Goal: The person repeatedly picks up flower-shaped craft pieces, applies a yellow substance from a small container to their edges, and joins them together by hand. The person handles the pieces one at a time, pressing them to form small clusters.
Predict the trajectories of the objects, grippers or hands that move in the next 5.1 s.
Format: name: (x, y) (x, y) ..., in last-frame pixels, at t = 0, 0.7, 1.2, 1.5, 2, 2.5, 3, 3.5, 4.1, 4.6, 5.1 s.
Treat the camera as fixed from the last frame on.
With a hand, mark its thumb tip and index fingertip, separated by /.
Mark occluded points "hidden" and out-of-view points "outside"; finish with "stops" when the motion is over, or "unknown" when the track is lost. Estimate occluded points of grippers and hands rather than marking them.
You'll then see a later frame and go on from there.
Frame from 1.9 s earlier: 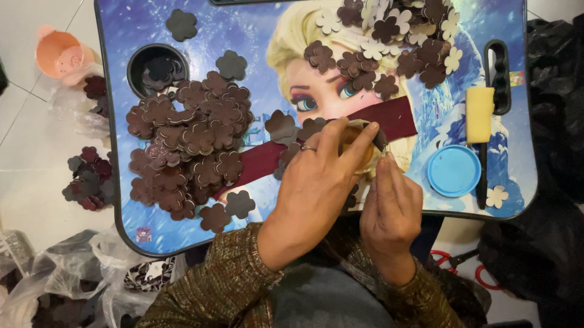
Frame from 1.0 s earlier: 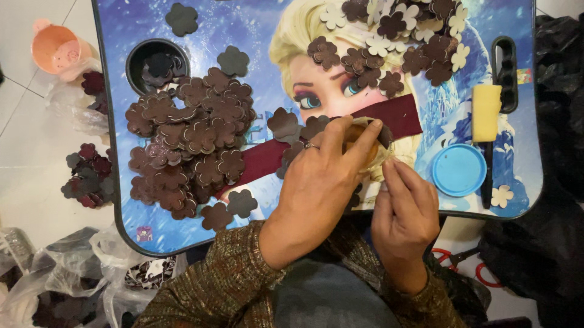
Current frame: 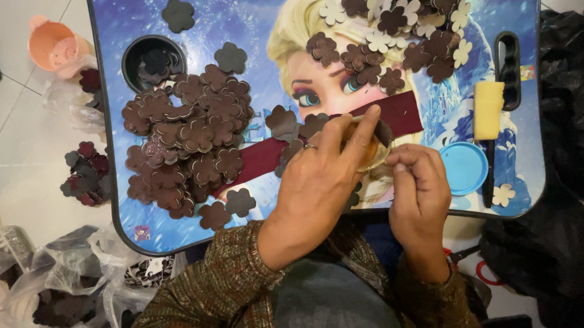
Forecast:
left hand: (352, 173)/(370, 110) (360, 177)/(363, 102) (368, 170)/(363, 99) (363, 175)/(359, 100) (361, 170)/(359, 101) (364, 168)/(357, 96) (363, 173)/(357, 96) (364, 165)/(359, 97) (357, 160)/(358, 99) (359, 169)/(354, 100) (356, 163)/(352, 97)
right hand: (402, 165)/(393, 160) (406, 176)/(398, 157) (379, 186)/(379, 160) (411, 200)/(409, 170) (380, 200)/(380, 158) (387, 196)/(385, 164) (388, 206)/(386, 177) (369, 196)/(375, 164) (359, 202)/(372, 163) (423, 189)/(415, 163) (386, 184)/(387, 148)

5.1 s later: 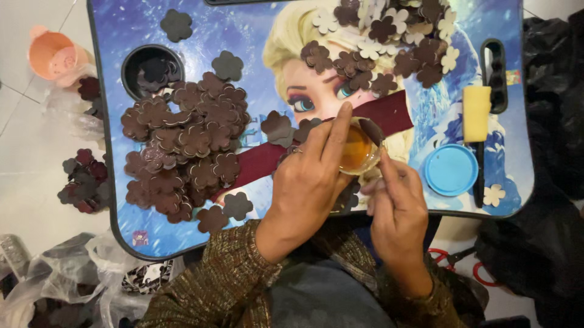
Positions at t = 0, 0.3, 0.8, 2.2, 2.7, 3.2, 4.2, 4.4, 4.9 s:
right hand: (382, 187)/(381, 152) (407, 179)/(398, 154) (382, 194)/(383, 164) (413, 173)/(401, 158) (432, 168)/(416, 159) (404, 161)/(391, 155) (400, 185)/(388, 161) (376, 186)/(376, 161) (417, 181)/(404, 164)

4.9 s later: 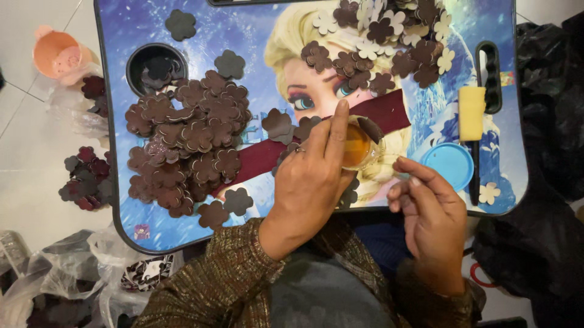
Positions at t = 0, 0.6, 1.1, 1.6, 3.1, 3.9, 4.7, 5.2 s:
left hand: (349, 173)/(342, 102) (349, 165)/(342, 101) (350, 173)/(340, 100) (364, 183)/(347, 115) (341, 161)/(345, 147) (378, 215)/(371, 207) (387, 212)/(378, 201) (310, 82)/(318, 67)
right hand: (415, 181)/(402, 164) (375, 183)/(375, 159) (421, 189)/(410, 169) (406, 194)/(392, 177) (414, 191)/(393, 167) (442, 175)/(437, 152) (398, 203)/(418, 167) (389, 182)/(399, 159)

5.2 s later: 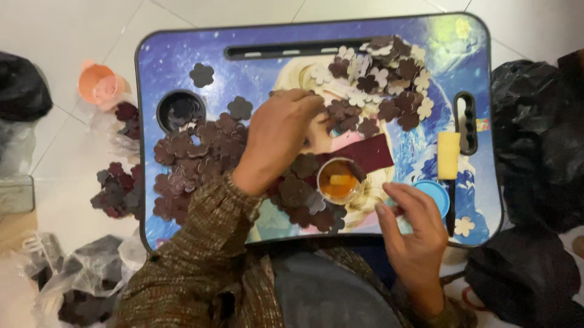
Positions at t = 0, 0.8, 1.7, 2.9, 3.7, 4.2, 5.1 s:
small brown flower cutout with white back: (316, 101) (319, 101) (325, 195) (338, 219) (356, 228) (348, 234) (335, 250)
left hand: (311, 115)/(319, 103) (318, 115)/(323, 108) (316, 191)/(310, 154) (329, 211)/(329, 169) (285, 181)/(281, 172) (304, 203)/(302, 188) (309, 225)/(306, 214)
right hand: (381, 207)/(390, 187) (331, 206)/(346, 181) (351, 242)/(358, 225) (393, 240)/(385, 221) (377, 237)/(398, 200) (367, 240)/(382, 207) (354, 254)/(350, 218)

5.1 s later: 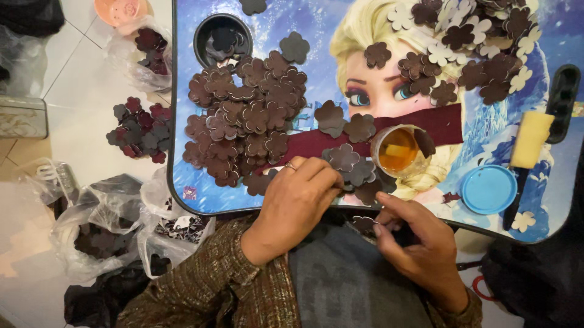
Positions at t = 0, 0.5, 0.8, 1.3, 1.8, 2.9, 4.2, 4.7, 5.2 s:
small brown flower cutout with white back: (365, 224) (399, 206) (376, 207) (368, 213) (366, 216) (374, 203) (370, 201) (367, 200) (365, 198)
larger dark brown flower cutout: (343, 159) (359, 182) (362, 197) (365, 209) (364, 215) (374, 205) (370, 202) (367, 202) (365, 200)
left hand: (338, 194)/(338, 182) (340, 180)/(354, 158) (340, 177)/(362, 165) (347, 185)/(365, 169) (356, 196)/(366, 166) (361, 210)/(354, 144) (361, 202)/(357, 148) (359, 201)/(353, 144) (358, 199)/(352, 146)
right hand: (378, 229)/(383, 193) (415, 210)/(434, 172) (397, 209)/(410, 164) (386, 215)/(392, 165) (383, 217)/(390, 167) (385, 208)/(400, 162) (402, 198)/(413, 157) (388, 201)/(399, 159) (376, 207)/(395, 160)

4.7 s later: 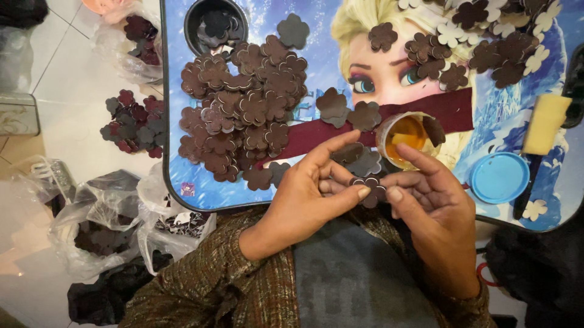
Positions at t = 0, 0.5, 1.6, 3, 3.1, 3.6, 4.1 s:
left hand: (363, 193)/(356, 134) (361, 191)/(355, 136) (359, 189)/(357, 134) (369, 200)/(371, 139) (369, 204)/(379, 145) (316, 118)/(300, 56) (325, 106)/(324, 58)
right hand: (392, 191)/(403, 148) (380, 197)/(399, 149) (379, 199)/(397, 148) (384, 195)/(400, 147) (388, 193)/(401, 146) (402, 186)/(434, 129) (468, 135)/(506, 99)

